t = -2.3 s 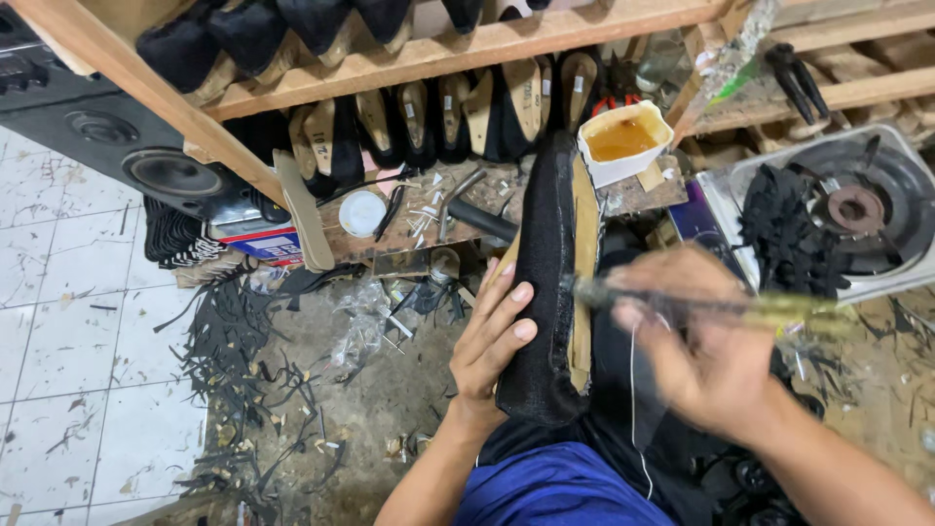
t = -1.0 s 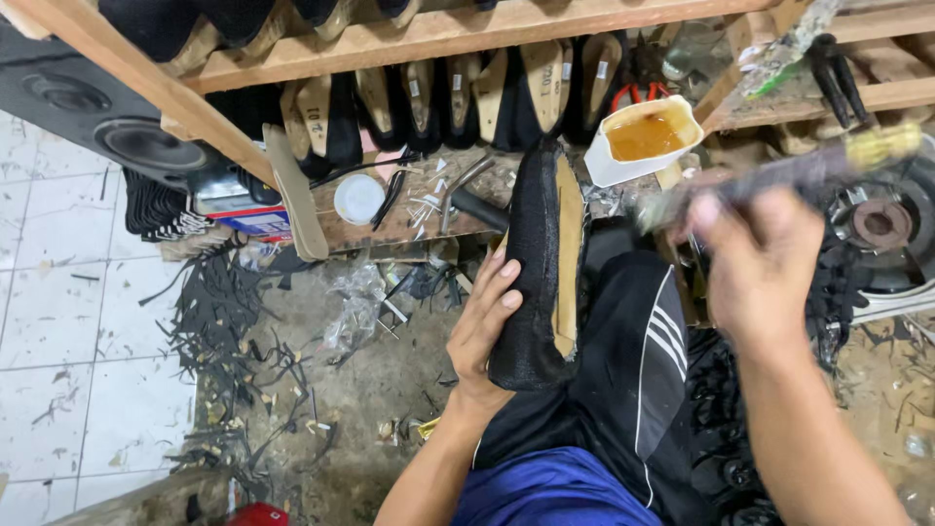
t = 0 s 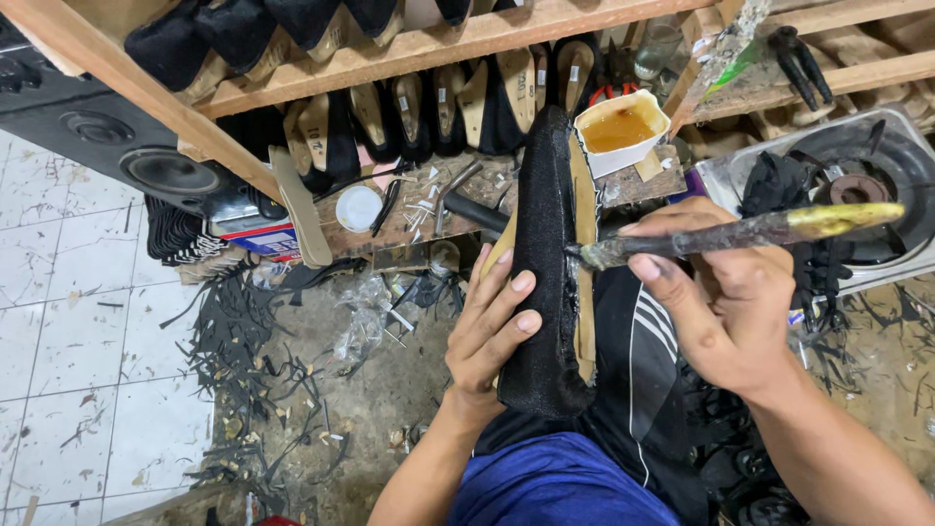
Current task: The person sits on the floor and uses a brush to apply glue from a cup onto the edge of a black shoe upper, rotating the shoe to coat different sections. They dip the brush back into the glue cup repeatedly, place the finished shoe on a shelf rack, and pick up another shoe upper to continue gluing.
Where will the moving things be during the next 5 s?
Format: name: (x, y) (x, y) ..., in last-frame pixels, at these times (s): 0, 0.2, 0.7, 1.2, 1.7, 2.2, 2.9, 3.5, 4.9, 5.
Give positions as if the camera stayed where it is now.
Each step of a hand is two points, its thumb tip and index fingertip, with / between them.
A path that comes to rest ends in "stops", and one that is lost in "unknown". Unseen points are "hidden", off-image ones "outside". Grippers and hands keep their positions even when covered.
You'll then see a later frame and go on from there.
black shoe upper on a wooden last: (552, 266) (546, 263) (536, 258) (538, 259) (543, 270) (563, 294) (570, 302) (573, 315) (537, 285) (534, 279)
glue brush with yellow-tipped handle: (735, 235) (725, 259) (724, 345) (726, 314) (718, 375) (705, 425) (715, 399) (710, 433) (705, 262) (702, 299)
left hand: (553, 343)/(535, 312) (551, 339)/(533, 308) (548, 331)/(524, 298) (547, 324)/(527, 290) (556, 332)/(527, 291) (560, 348)/(534, 289) (563, 349)/(544, 289) (550, 351)/(547, 285) (544, 338)/(521, 281) (541, 335)/(518, 281)
right hand: (640, 259)/(638, 237) (632, 283)/(627, 260) (619, 352)/(624, 321) (626, 324)/(625, 294) (623, 364)/(624, 333) (610, 374)/(610, 350) (619, 368)/(619, 343) (612, 377)/(608, 354) (619, 316)/(614, 294) (619, 321)/(614, 293)

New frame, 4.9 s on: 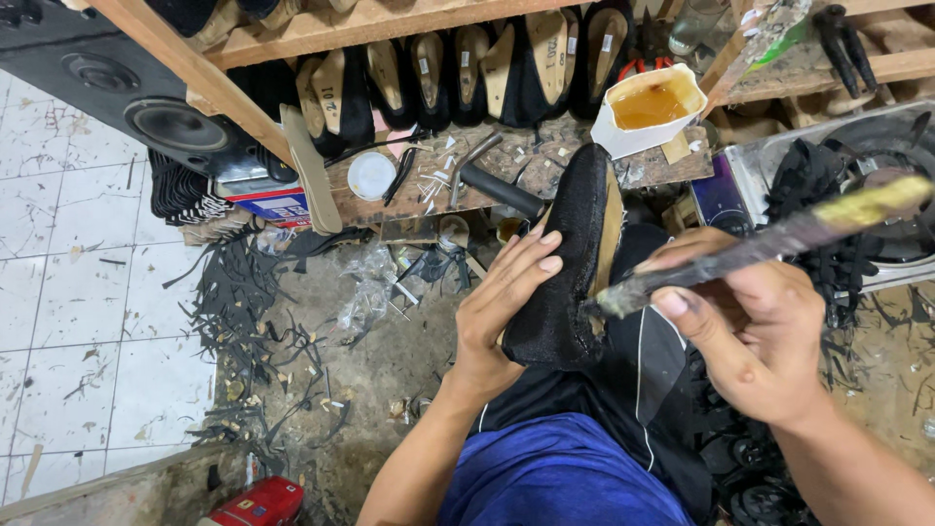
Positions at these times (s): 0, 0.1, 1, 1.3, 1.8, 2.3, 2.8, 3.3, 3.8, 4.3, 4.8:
black shoe upper on a wooden last: (571, 263) (568, 256) (577, 264) (580, 267) (565, 258) (504, 299) (547, 281) (561, 285) (554, 300) stops
glue brush with yellow-tipped handle: (760, 245) (756, 284) (760, 390) (761, 397) (805, 226) (668, 80) (699, 86) (683, 278) (733, 262) (687, 315) (721, 283)
left hand: (573, 317)/(556, 257) (571, 315)/(554, 258) (577, 317)/(560, 257) (581, 317)/(564, 257) (530, 290)/(522, 230) (492, 247)/(527, 234) (489, 234)/(527, 204) (514, 257)/(516, 219) (511, 271)/(514, 229) (513, 268)/(512, 229) (518, 264)/(519, 233)
right hand: (660, 298)/(656, 275) (661, 304)/(658, 274) (655, 338)/(657, 317) (654, 340)/(651, 320) (753, 228)/(739, 216) (653, 101)/(677, 96) (677, 102)/(692, 102) (620, 238)/(634, 207) (633, 242)/(646, 211) (614, 269)/(619, 235) (629, 249)/(642, 221)

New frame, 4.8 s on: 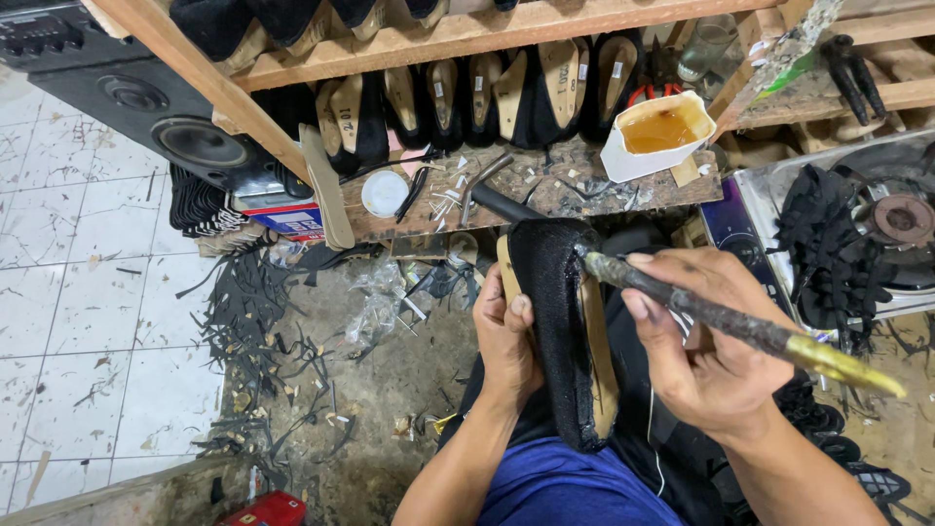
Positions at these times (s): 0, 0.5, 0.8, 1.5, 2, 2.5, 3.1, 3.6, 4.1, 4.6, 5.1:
black shoe upper on a wooden last: (564, 332) (559, 339) (561, 343) (564, 351) (570, 352) (567, 348) (560, 341) (567, 346) (560, 339) stops
glue brush with yellow-tipped handle: (733, 323) (689, 383) (723, 349) (665, 395) (668, 366) (658, 401) (661, 419) (722, 293) (695, 355) (750, 280) (766, 300)
left hand: (526, 293)/(529, 260) (522, 295)/(530, 262) (523, 290)/(534, 262) (522, 287)/(539, 265) (526, 284)/(547, 265) (518, 275)/(544, 264) (511, 270)/(534, 261) (525, 282)/(546, 265) (509, 296)/(533, 252) (514, 307)/(540, 253) (510, 311)/(541, 248)
right hand: (639, 284)/(653, 258) (613, 316)/(623, 285) (636, 295)/(643, 271) (604, 332)/(609, 300) (617, 324)/(618, 278) (602, 340)/(605, 309) (608, 370)/(601, 338) (631, 285)/(627, 264) (617, 338)/(612, 310) (644, 281)/(652, 258) (646, 288)/(653, 264)

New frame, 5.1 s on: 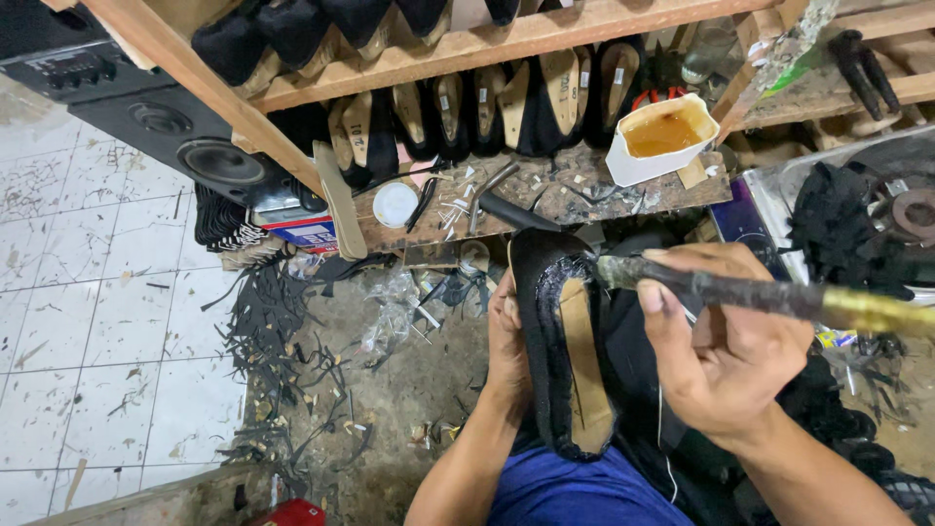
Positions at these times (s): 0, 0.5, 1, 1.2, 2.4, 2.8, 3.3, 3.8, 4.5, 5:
black shoe upper on a wooden last: (562, 342) (530, 337) (521, 348) (523, 349) (548, 316) (555, 315) (561, 328) (570, 336) (538, 335) (533, 334)
glue brush with yellow-tipped handle: (763, 295) (784, 322) (775, 339) (778, 340) (620, 436) (611, 430) (745, 362) (731, 361) (800, 312) (800, 326)
left hand: (513, 314)/(545, 252) (529, 273)/(553, 283) (522, 277)/(555, 255) (516, 280)/(555, 252) (516, 261)/(548, 258) (522, 252)/(558, 253) (528, 268)/(535, 233) (545, 272)/(545, 237) (490, 282)/(567, 291) (480, 298)/(531, 265)
right hand: (644, 287)/(649, 263) (767, 341)/(767, 326) (758, 359)/(750, 340) (761, 353)/(749, 335) (590, 410)/(570, 386) (593, 402)/(575, 379) (666, 341)/(666, 321) (673, 310)/(665, 291) (803, 341)/(796, 325) (810, 352)/(798, 334)

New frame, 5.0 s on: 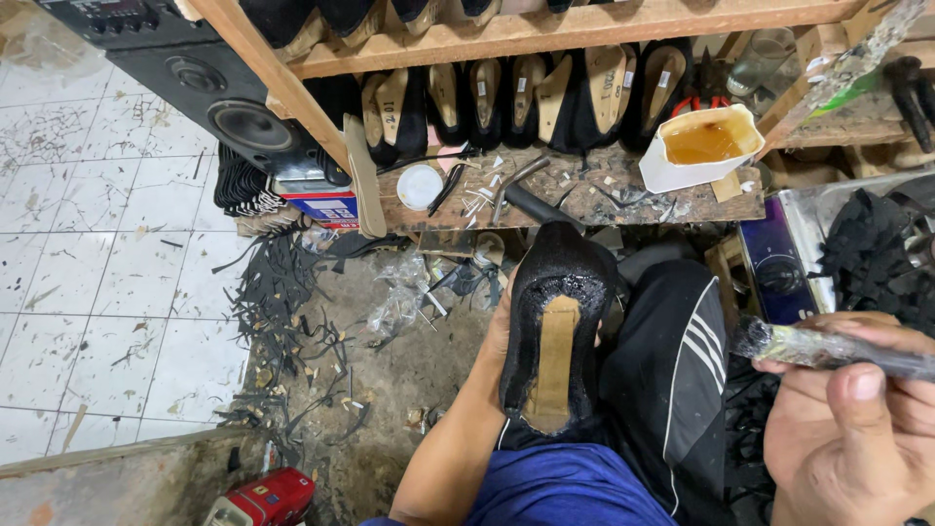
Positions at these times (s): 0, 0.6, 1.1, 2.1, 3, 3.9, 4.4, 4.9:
black shoe upper on a wooden last: (557, 330) (561, 319) (555, 324) (594, 339) (594, 345) (594, 352) (601, 356) (596, 349)
glue brush with yellow-tipped handle: (844, 351) (864, 132) (724, 129) (816, 315) (833, 375) (793, 397) (766, 386) (714, 414)
left hand: (508, 289)/(560, 261) (515, 273)/(559, 263) (514, 280)/(554, 271) (569, 313)/(551, 260) (575, 319)/(549, 261) (569, 322)/(554, 264) (569, 318)/(560, 261) (555, 302)/(558, 259)
right hand: (854, 378)/(841, 358) (795, 148)/(797, 136) (722, 156)/(742, 153) (701, 286)/(719, 264) (696, 311)/(717, 293) (687, 329)/(699, 308) (674, 333)/(687, 304) (649, 370)/(654, 333)

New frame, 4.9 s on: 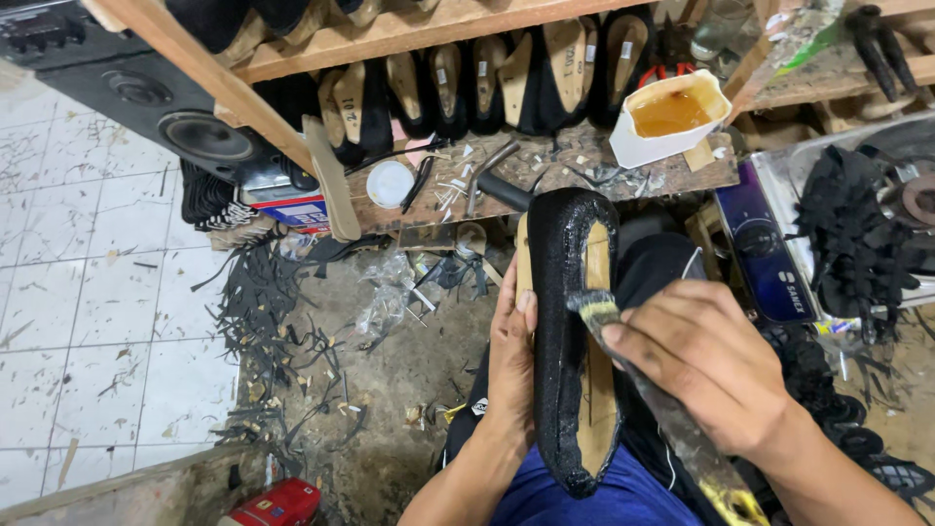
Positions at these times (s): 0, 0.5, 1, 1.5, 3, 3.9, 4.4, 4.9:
black shoe upper on a wooden last: (573, 339) (571, 334) (508, 296) (503, 293) (500, 315) (674, 257) (882, 10) outside
glue brush with yellow-tipped handle: (675, 424) (733, 328) (810, 378) (732, 104) (666, 120) (673, 105) stops
left hand: (525, 295)/(528, 249) (524, 285)/(535, 240) (511, 249)/(551, 246) (490, 246)/(531, 236) (486, 287)/(508, 265) (584, 216)/(635, 202) (557, 297)/(541, 270) (552, 303)/(548, 282)
right hand: (623, 360)/(624, 322) (648, 291)/(644, 265) (704, 420)/(703, 361) (714, 110)/(720, 95) (697, 112)/(674, 82) (682, 343)/(739, 306) (827, 114)/(886, 89) outside

